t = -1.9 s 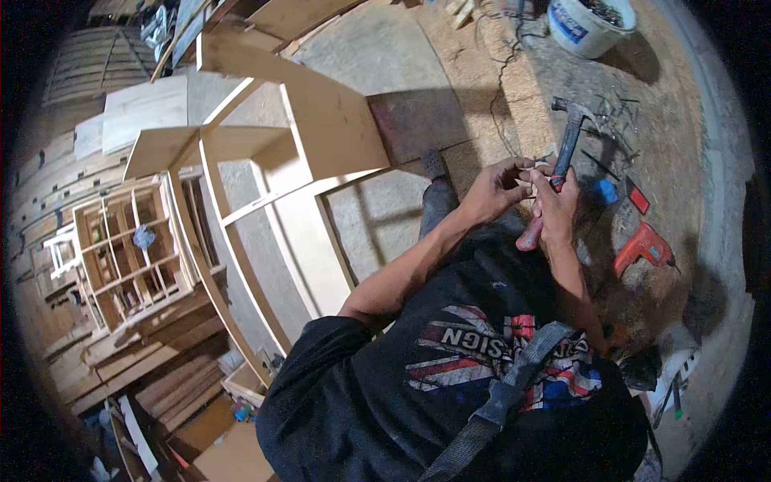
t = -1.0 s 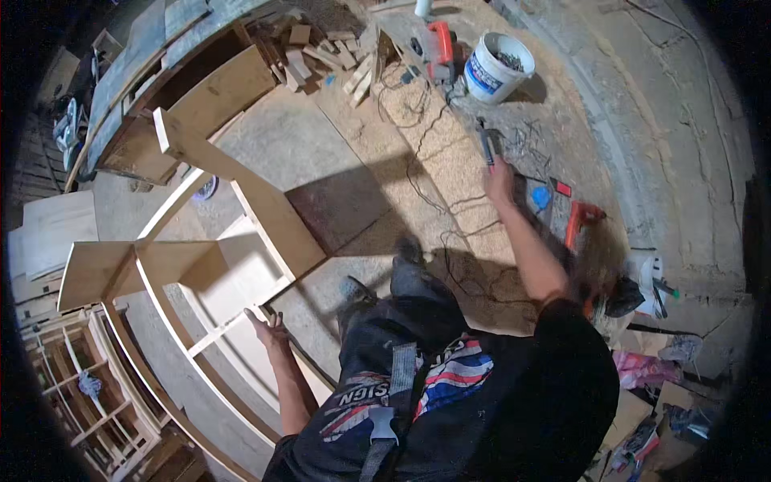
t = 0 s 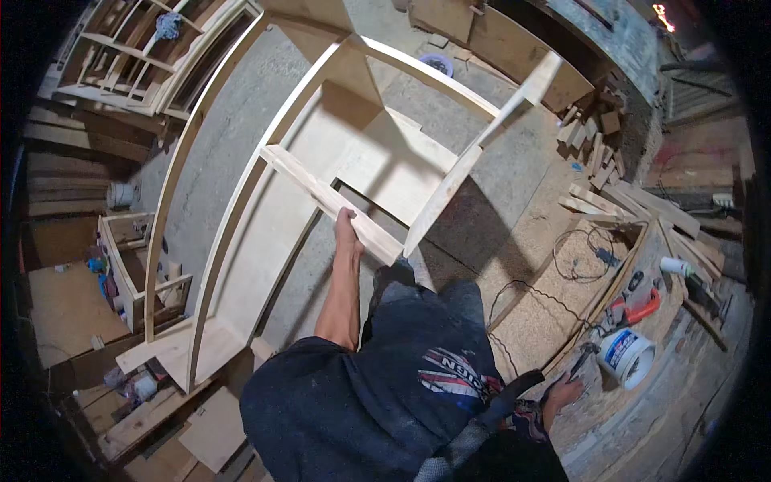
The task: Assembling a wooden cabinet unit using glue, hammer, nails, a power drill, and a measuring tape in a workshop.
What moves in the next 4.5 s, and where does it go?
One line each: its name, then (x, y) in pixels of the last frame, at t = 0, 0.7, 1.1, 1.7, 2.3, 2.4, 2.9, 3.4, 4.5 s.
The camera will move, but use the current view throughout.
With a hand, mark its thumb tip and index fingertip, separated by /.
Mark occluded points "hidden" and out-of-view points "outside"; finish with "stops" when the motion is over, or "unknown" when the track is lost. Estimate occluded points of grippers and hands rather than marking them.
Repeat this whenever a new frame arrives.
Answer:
short pale wooden plank: (333, 202) (330, 163) (342, 111) (357, 133) (324, 212) (332, 204) (400, 236) (407, 228) (388, 160)
white glue bottle with green nozzle: (676, 266) (676, 266) (682, 247) (689, 212) (621, 166) (628, 183) (610, 297) (613, 278) (610, 359)
left hand: (349, 206)/(356, 207) (342, 163)/(369, 152) (373, 110)/(360, 125) (367, 140)/(362, 146) (345, 218)/(360, 203) (366, 232)/(366, 218) (388, 258)/(380, 245) (390, 253)/(381, 236) (335, 132)/(353, 130)
right hand: (569, 373)/(582, 376) (657, 235)/(664, 226) (659, 240)/(660, 235) (690, 216)/(683, 209) (661, 162)/(621, 92) (666, 173)/(630, 83) (689, 243)/(648, 171) (659, 238)/(623, 173) (669, 339)/(642, 365)

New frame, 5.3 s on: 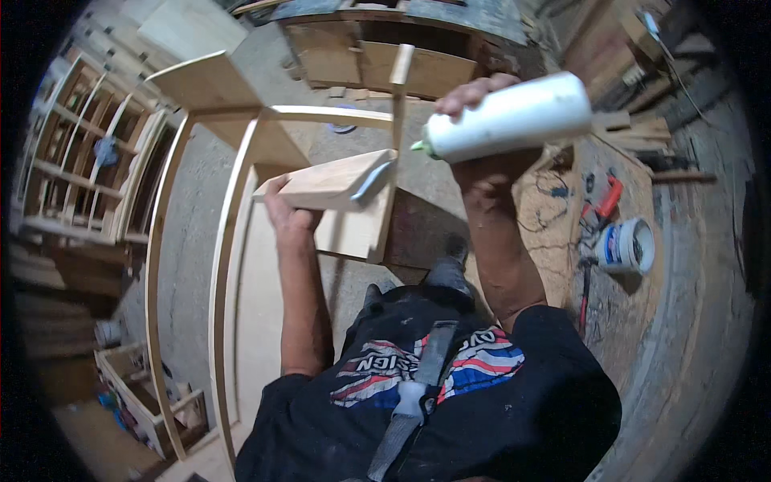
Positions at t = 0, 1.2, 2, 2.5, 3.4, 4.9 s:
short pale wooden plank: (328, 184) (352, 211) (397, 169) (391, 177) (337, 168) (420, 151)
white glue bottle with green nozzle: (506, 118) (618, 213) (644, 197) stops
left hand: (282, 177)/(296, 171) (303, 224)/(340, 207) (346, 190)/(381, 168) (341, 198)/(373, 176) (368, 166)/(367, 169) (417, 208)/(409, 179)
right hand: (547, 116)/(496, 85) (623, 216)/(624, 213) (529, 153)/(522, 104) (522, 164)/(517, 118) (556, 125)/(550, 96) (513, 108)/(493, 72)

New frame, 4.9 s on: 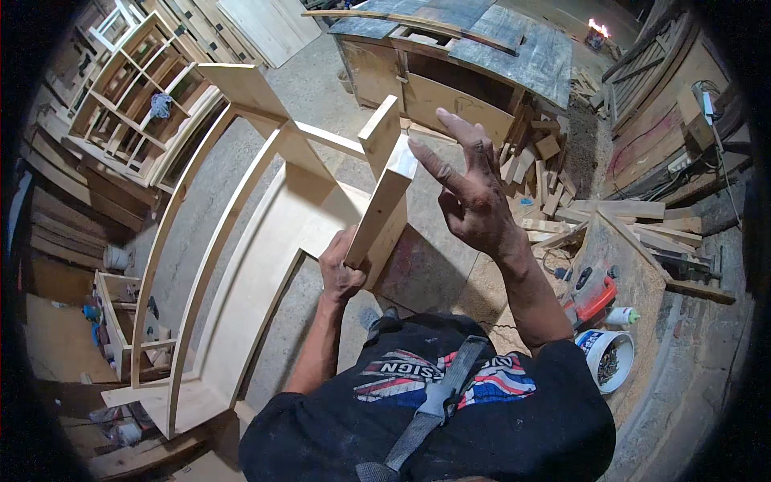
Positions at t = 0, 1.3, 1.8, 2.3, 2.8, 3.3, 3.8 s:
short pale wooden plank: (381, 205) (277, 232) (280, 239) stops
left hand: (361, 258)/(362, 229) (226, 227)/(233, 233) (239, 215)/(255, 226) (241, 211)/(248, 219) (243, 213)/(253, 220) (240, 217)/(250, 224) (240, 218)/(251, 224)
right hand: (453, 186)/(412, 148) (315, 266)/(310, 241) (313, 273)/(310, 248) stops

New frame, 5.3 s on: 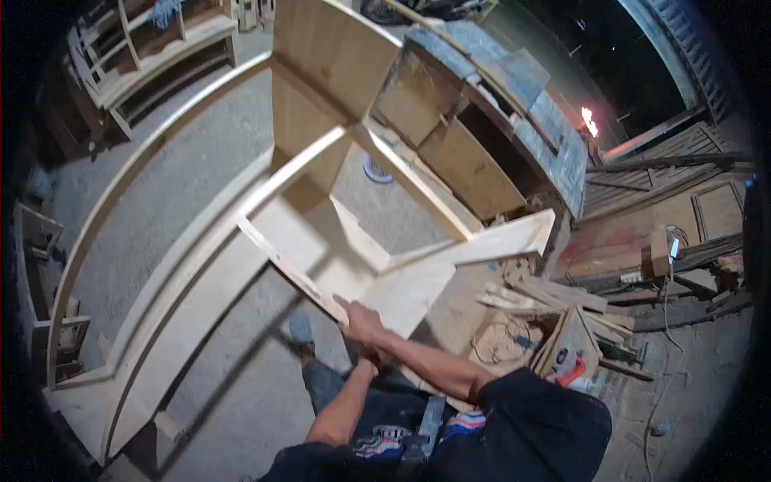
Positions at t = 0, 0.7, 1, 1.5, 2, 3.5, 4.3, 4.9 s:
short pale wooden plank: (296, 276) (301, 281) (308, 293) (310, 295) (309, 291) (321, 303) (313, 290) (310, 289)
left hand: (365, 319)/(376, 325) (239, 224)/(249, 239) (238, 212)/(244, 218) (238, 215)/(242, 224) (376, 339)/(371, 322) (377, 354)/(361, 338) (364, 340)/(361, 323) (367, 337)/(356, 332)
right hand: (341, 327)/(337, 297) (360, 348)/(366, 304) (379, 359)/(380, 326) (377, 359)/(383, 325) (367, 361)/(388, 355) (351, 354)/(380, 348) (474, 430)/(489, 425) (512, 445)/(527, 438)

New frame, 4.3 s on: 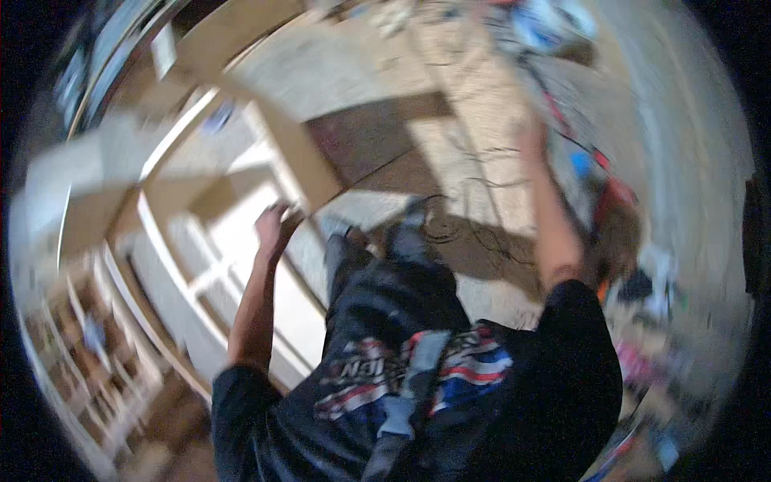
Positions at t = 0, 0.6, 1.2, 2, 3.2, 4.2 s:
claw hammer with red and black handle: (552, 106) (544, 79) (366, 135) (215, 259) (345, 234) (327, 174)
short pale wooden plank: (241, 253) (250, 247) (253, 240) (240, 255) (251, 248) (269, 231)
left hand: (304, 215)/(291, 209) (306, 209)/(308, 210) (221, 277)/(238, 266) (205, 275)/(211, 269) (349, 245)/(359, 244) (308, 212)/(296, 220)
right hand: (502, 131)/(510, 110) (560, 102)/(565, 80) (410, 139)/(395, 116) (256, 232)/(236, 217) (355, 262)/(362, 256) (323, 198)/(330, 196)

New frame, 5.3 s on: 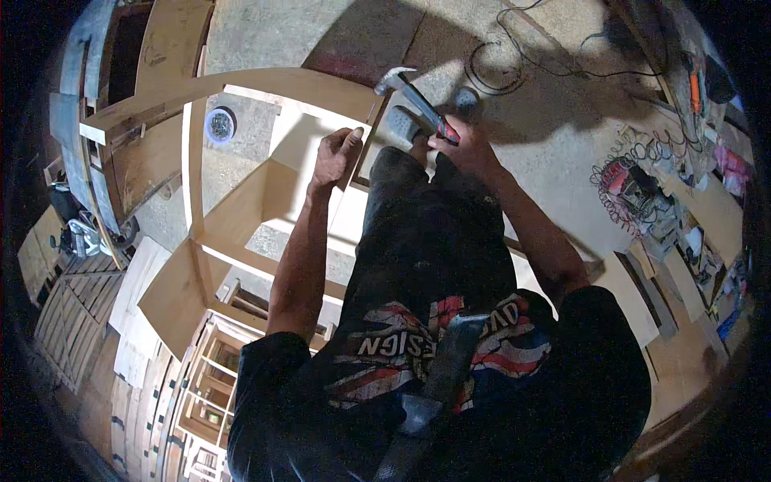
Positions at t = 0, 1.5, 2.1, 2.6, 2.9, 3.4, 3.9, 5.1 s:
claw hammer with red and black handle: (429, 113) (452, 118) (454, 109) (419, 148) (413, 149) (446, 145) (440, 118) (537, 7)
short pale wooden plank: (337, 175) (332, 204) (331, 216) (334, 210) (331, 214) (330, 215) stops
left hand: (357, 130)/(357, 147) (369, 134)/(352, 115) (369, 141)/(366, 132) (366, 139)/(362, 132) (366, 139)/(363, 133) (366, 135)/(358, 133) (371, 135)/(355, 132) (372, 138)/(358, 132)
right hand: (432, 141)/(444, 133) (460, 143)/(462, 117) (463, 136)/(463, 112) (421, 148)/(432, 165) (413, 145)/(430, 162) (448, 149)/(460, 158) (451, 131)/(446, 106) (516, 14)/(517, 17)

